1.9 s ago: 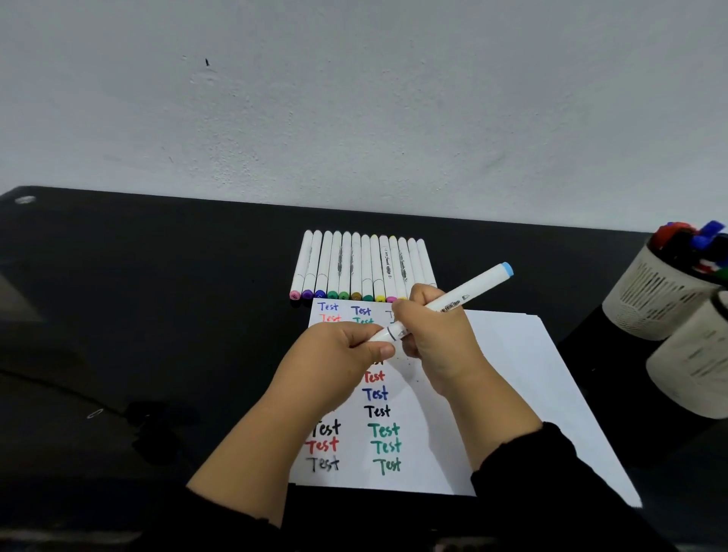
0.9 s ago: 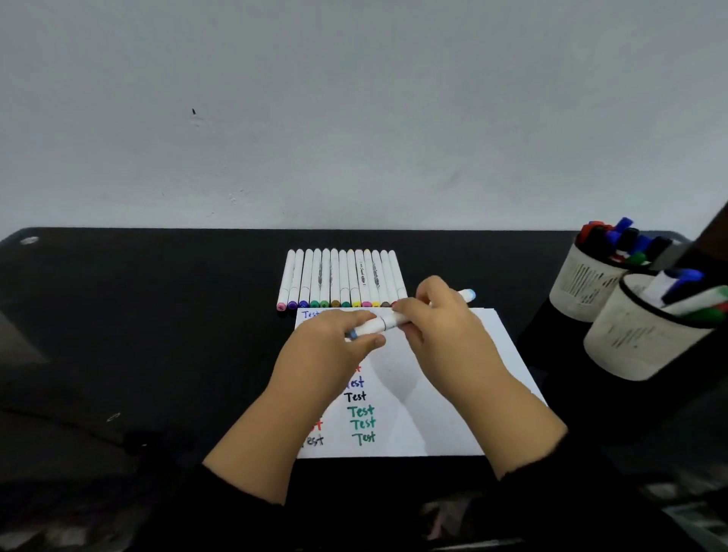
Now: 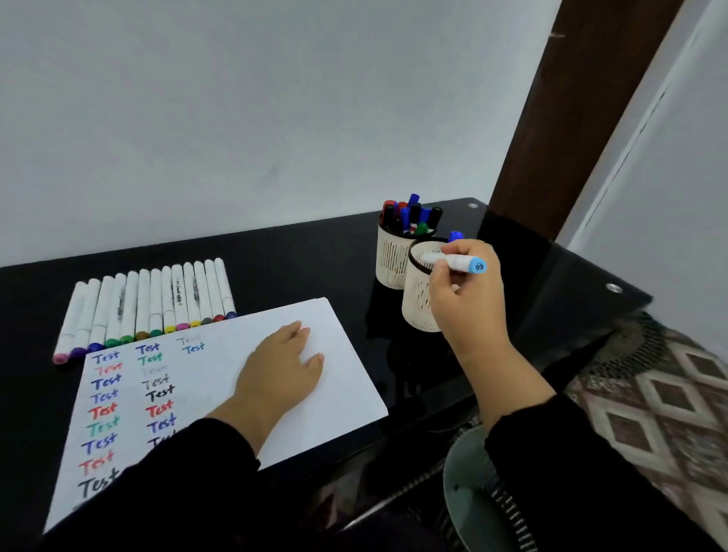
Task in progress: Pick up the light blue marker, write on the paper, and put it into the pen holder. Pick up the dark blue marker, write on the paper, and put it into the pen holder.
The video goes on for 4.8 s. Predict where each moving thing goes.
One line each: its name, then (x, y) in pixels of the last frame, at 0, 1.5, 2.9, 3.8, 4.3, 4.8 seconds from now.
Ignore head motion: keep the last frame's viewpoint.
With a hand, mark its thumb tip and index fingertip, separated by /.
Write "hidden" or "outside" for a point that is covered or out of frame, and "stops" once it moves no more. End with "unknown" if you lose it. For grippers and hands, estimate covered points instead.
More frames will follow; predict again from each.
white marker with light blue ends: (452, 262) (429, 253) hidden hidden (413, 251) hidden
white marker with dark blue ends: (225, 288) (225, 288) (227, 289) (241, 298) (237, 321) (238, 336)
left hand: (317, 345)/(302, 317) (319, 347)/(302, 318) (184, 366)/(171, 325) (186, 372)/(170, 335) (198, 367)/(192, 349) (190, 368)/(193, 353)
right hand: (442, 257)/(443, 250) (427, 249)/(436, 264) (226, 282)/(237, 293) (239, 298)/(238, 312) (225, 334)/(214, 339) (205, 330)/(211, 338)

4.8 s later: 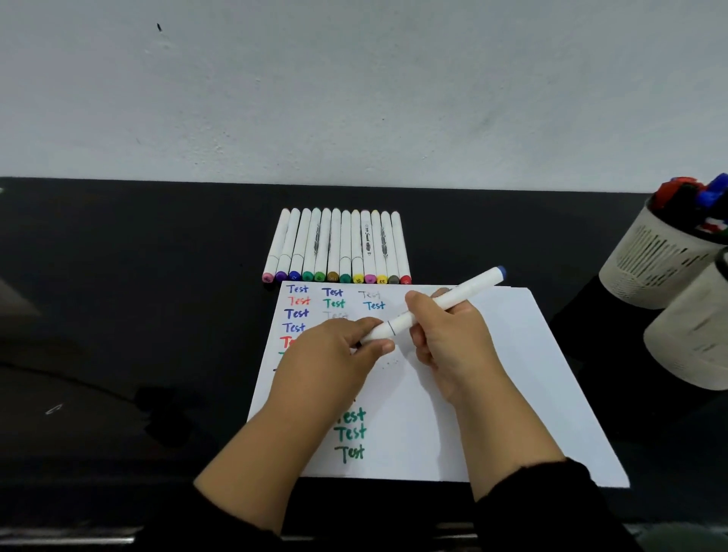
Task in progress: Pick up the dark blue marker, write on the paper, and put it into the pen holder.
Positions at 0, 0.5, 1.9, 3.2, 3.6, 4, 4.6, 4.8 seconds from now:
white marker with dark blue ends: (432, 307) (437, 305) (427, 310) (416, 291) (401, 286) (413, 296) (420, 296) (424, 294)
left hand: (388, 330)/(389, 312) (392, 327)/(395, 323) (382, 331)/(394, 319) (364, 292)/(382, 321) (373, 322)/(372, 303) (369, 322)/(362, 285) (376, 328)/(372, 346) (370, 332)/(372, 356)
right hand: (407, 292)/(416, 304) (418, 292)/(421, 301) (403, 304)/(420, 313) (425, 273)/(428, 239) (392, 271)/(424, 262) (389, 268)/(389, 289) (398, 284)/(398, 290) (403, 285)/(405, 295)

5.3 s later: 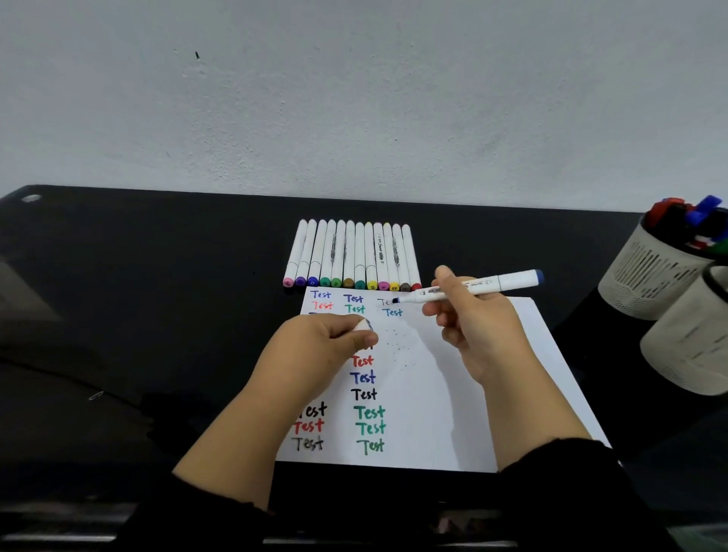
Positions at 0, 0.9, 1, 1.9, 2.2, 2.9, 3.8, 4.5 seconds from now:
white marker with dark blue ends: (469, 288) (446, 303) (452, 303) (458, 303) (457, 304) (467, 303) (477, 299) (437, 305)
left hand: (376, 327)/(360, 308) (369, 316)/(355, 300) (369, 316)/(354, 300) (371, 318)/(357, 303) (371, 318)/(357, 302) (373, 320)/(357, 303) (385, 331)/(370, 309) (391, 328)/(386, 310)
right hand: (436, 268)/(430, 284) (409, 289)/(429, 309) (416, 291)/(435, 310) (423, 297)/(444, 311) (427, 300)/(449, 314) (436, 298)/(455, 312) (437, 293)/(463, 305) (400, 301)/(413, 311)

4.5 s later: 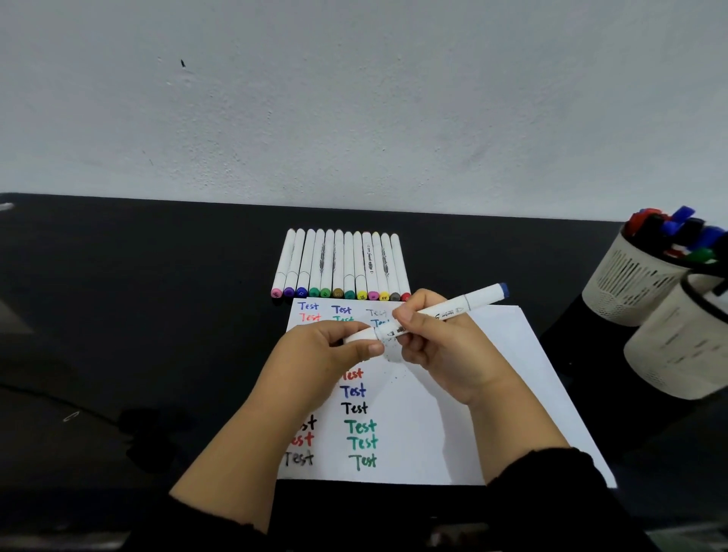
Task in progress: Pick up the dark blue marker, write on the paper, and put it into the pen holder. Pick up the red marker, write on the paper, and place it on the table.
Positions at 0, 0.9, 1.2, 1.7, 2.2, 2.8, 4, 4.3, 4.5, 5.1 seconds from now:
white marker with dark blue ends: (428, 315) (420, 320) (456, 312) (629, 318) outside outside outside outside outside outside
white marker cap with dark blue end: (361, 337) (365, 340) (390, 331) (543, 301) outside hidden hidden hidden hidden hidden
left hand: (382, 339)/(377, 320) (376, 340)/(374, 317) (394, 358)/(381, 320) (498, 346)/(481, 312) (500, 352)/(487, 324) (500, 349)/(483, 319) (500, 351)/(473, 316) (480, 359)/(474, 321) (470, 360)/(459, 320) (397, 351)/(384, 302)
right hand: (391, 311)/(404, 322) (382, 312)/(389, 322) (424, 296)/(425, 312) (591, 311)/(581, 292) outside outside (716, 287)/outside outside outside (492, 274)/(503, 290)

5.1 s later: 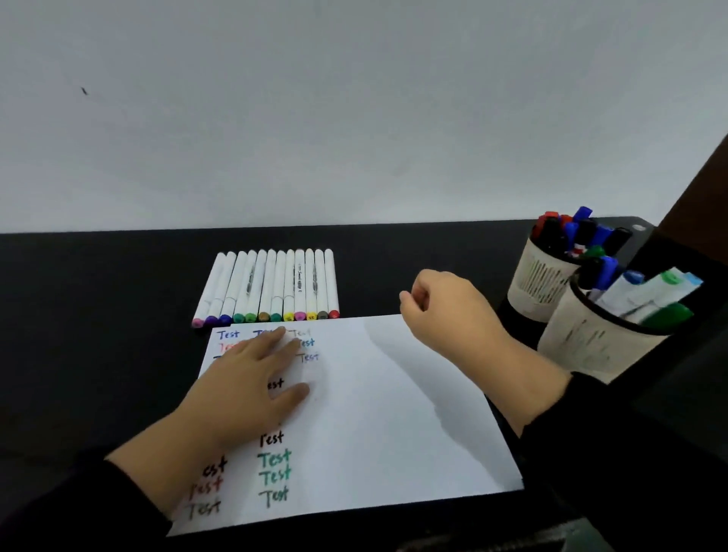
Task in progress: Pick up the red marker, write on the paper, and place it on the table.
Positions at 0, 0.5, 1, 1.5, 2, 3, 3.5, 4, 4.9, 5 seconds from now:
white marker with red ends: (331, 283) (331, 284) (339, 280) (347, 320) (329, 350) (341, 342) (374, 323) (362, 335) (372, 335) (375, 333)
white marker cap with red end: hidden hidden hidden hidden (268, 379) (285, 382) (263, 368) (255, 360) (262, 364) (263, 364)
left hand: (312, 373)/(303, 323) (309, 372)/(298, 319) (306, 372)/(287, 317) (294, 363)/(264, 306) (280, 375)/(280, 346) (290, 382)/(296, 383) (269, 368)/(267, 343) (260, 356)/(254, 330) (265, 359)/(270, 330) (266, 361)/(270, 332)
right hand: (401, 288)/(413, 303) (333, 287)/(343, 298) (338, 285)/(347, 294) (367, 323)/(371, 339) (351, 322)/(346, 334) (295, 339)/(315, 358) (328, 316)/(336, 337) (316, 331)/(333, 350) (334, 336)/(348, 352) (336, 336)/(350, 350)

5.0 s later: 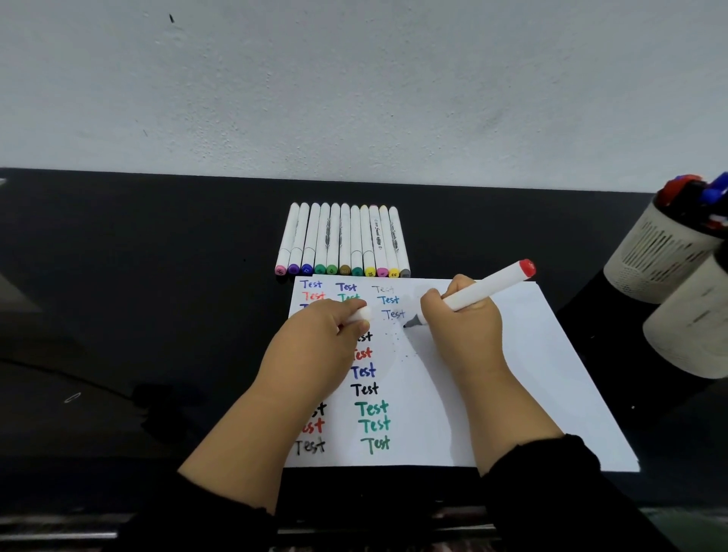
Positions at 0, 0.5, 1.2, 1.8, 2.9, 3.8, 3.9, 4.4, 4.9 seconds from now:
white marker with red ends: (471, 296) (479, 295) (475, 292) (453, 301) (443, 299) (605, 328) (618, 338) (619, 344) (616, 330)
white marker cap with red end: (357, 315) (366, 317) (383, 325) (383, 317) (384, 319) (570, 292) (585, 303) (592, 308) (609, 313)
left hand: (363, 312)/(363, 284) (370, 313)/(370, 288) (391, 324)/(396, 301) (393, 318)/(395, 300) (389, 316)/(386, 295) (413, 341)/(378, 290) (413, 341)/(379, 290) (412, 342)/(378, 295) (407, 338)/(369, 290)
right hand: (431, 294)/(452, 309) (441, 294)/(459, 308) (424, 279)/(443, 301) (422, 267)/(423, 300) (464, 286)/(476, 284) (623, 349)/(622, 350) (634, 358)/(636, 354) (631, 364)/(646, 361) (602, 328)/(620, 312)

